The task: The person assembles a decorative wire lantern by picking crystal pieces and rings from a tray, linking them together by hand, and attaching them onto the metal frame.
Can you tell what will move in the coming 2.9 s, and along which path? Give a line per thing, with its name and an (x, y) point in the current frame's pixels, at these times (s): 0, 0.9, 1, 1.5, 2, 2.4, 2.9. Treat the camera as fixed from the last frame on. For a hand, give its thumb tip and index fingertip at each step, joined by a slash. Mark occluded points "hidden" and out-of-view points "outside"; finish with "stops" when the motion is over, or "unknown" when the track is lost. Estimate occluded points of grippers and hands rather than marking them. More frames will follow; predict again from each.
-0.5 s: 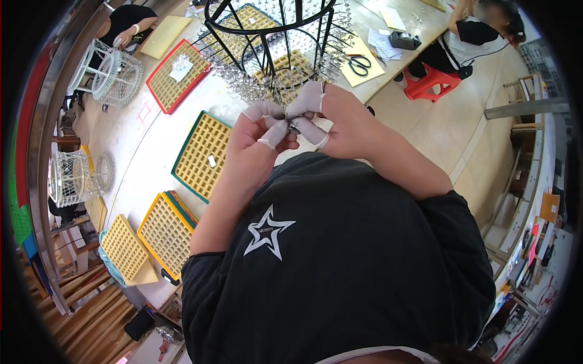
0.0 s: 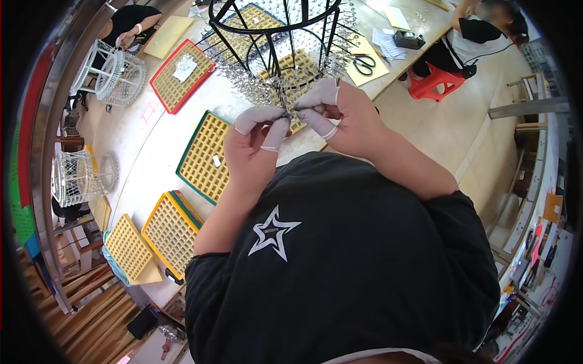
small silver crystal piece: (287, 114) (282, 93) (282, 92) (267, 97) (271, 86) (267, 91) hidden
left hand: (284, 126)/(281, 115) (280, 102)/(274, 91) (279, 103)/(273, 92) (265, 106)/(259, 96) (268, 97)/(266, 83) (266, 102)/(262, 88) (279, 107)/(277, 92)
right hand: (303, 121)/(296, 102) (301, 109)/(294, 102) (301, 110)/(294, 102) (298, 110)/(295, 100) (304, 106)/(300, 96) stops

